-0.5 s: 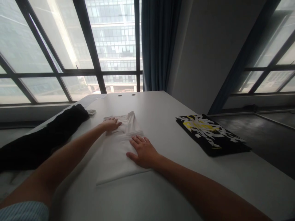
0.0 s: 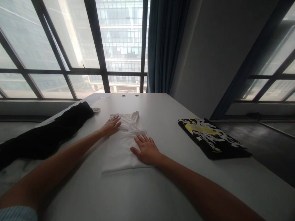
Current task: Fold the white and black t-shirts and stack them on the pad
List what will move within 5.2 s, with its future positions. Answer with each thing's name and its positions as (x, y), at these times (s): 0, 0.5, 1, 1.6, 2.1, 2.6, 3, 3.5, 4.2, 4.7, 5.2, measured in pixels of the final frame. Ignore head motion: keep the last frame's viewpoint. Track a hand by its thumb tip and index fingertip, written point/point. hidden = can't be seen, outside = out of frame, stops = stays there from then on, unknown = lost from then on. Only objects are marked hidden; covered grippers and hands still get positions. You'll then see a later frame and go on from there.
folded white t-shirt: (124, 141) (128, 142) (125, 141) (127, 139) (128, 138) (126, 138) (126, 139) (126, 139) (130, 139) (130, 136) (137, 133)
left hand: (121, 122)/(121, 118) (109, 157)/(113, 154) (105, 137)/(107, 137) (111, 135)/(114, 130) (129, 137)/(130, 132) (109, 129)/(110, 128) (110, 129)/(111, 128) (113, 127)/(115, 127) (121, 134)/(121, 128) (131, 148)/(137, 139) (129, 148)/(134, 138)
right hand: (130, 147)/(134, 137) (151, 149)/(145, 148) (142, 133)/(142, 133) (143, 134)/(141, 130) (129, 135)/(131, 128) (132, 135)/(136, 128) (117, 129)/(117, 123) (119, 122)/(117, 122) (135, 128)/(138, 123) (135, 130)/(141, 124) (141, 125)/(145, 120)

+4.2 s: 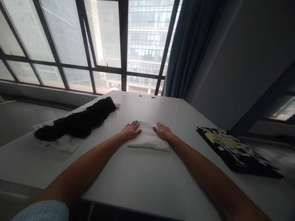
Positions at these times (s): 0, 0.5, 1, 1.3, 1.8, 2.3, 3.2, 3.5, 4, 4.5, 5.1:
folded white t-shirt: (147, 136) (149, 134) (155, 131) (175, 119) (186, 120) (200, 121) stops
black t-shirt with pink lettering: (81, 122) (81, 122) (81, 122) (81, 122) (81, 122) (81, 122) (143, 134) (140, 137) (147, 113) (131, 129) (130, 141)
left hand: (141, 130)/(140, 124) (152, 144)/(156, 137) (150, 143)/(154, 135) (151, 145)/(154, 141) (151, 145)/(154, 141) (132, 128)/(132, 124) (146, 138)/(146, 136) (125, 136)/(127, 123) (107, 95)/(105, 95) (112, 92)/(104, 93) (110, 132)/(111, 128)
right hand: (153, 127)/(156, 123) (153, 129)/(158, 124) (159, 125)/(163, 121) (183, 115)/(187, 111) unknown

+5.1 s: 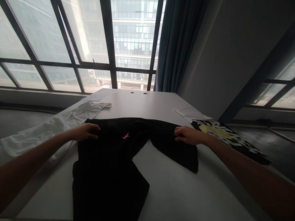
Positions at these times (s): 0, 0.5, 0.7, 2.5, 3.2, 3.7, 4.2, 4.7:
black t-shirt with pink lettering: (124, 141) (133, 130) (130, 127) (136, 128) (136, 131) (135, 131) (131, 135) (132, 124)
left hand: (99, 137)/(101, 131) (99, 90)/(95, 89) (111, 85)/(107, 79) (96, 145)/(99, 131) (70, 165)/(78, 164) (65, 158)/(70, 159) (64, 134)/(59, 141) (94, 126)/(89, 123)
right hand: (175, 140)/(180, 141) (168, 99)/(173, 98) (164, 97)/(168, 95) (194, 138)/(195, 131) (182, 165)/(179, 157) (180, 151)/(177, 153) (184, 164)/(174, 152) (175, 133)/(175, 129)

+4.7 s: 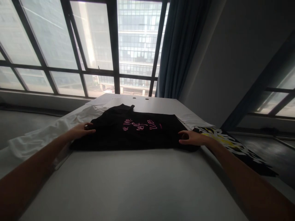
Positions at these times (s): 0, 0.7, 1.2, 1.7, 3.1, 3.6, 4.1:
black t-shirt with pink lettering: (134, 130) (138, 132) (139, 137) stops
left hand: (97, 131)/(93, 128) (86, 144)/(90, 132) (76, 149)/(83, 137) (110, 136)/(109, 126) (133, 149)/(138, 141) (105, 144)/(108, 136) (120, 128)/(120, 126)
right hand: (177, 141)/(177, 136) (194, 130)/(193, 134) (193, 147)/(198, 150) (190, 143)/(189, 137) (157, 150)/(153, 141) (181, 149)/(182, 141) (173, 147)/(172, 142)

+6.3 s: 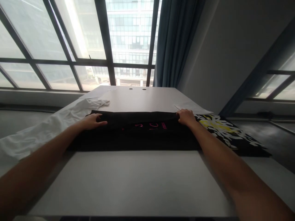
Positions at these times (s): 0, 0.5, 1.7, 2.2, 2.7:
right hand: (181, 119)/(177, 116) (182, 119)/(178, 117) (181, 121)/(178, 118) (185, 120)/(183, 117) (187, 120)/(184, 120)

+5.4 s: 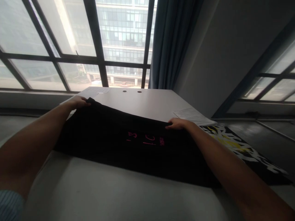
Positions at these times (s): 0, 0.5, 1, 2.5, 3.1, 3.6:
black t-shirt with pink lettering: (130, 141) (146, 138) (147, 137) (136, 161) (135, 165) (128, 207)
right hand: (166, 128)/(168, 128) (179, 130)/(184, 132) (177, 135)/(180, 134) (178, 187)/(167, 177) (183, 184)/(176, 186) outside/(175, 196)

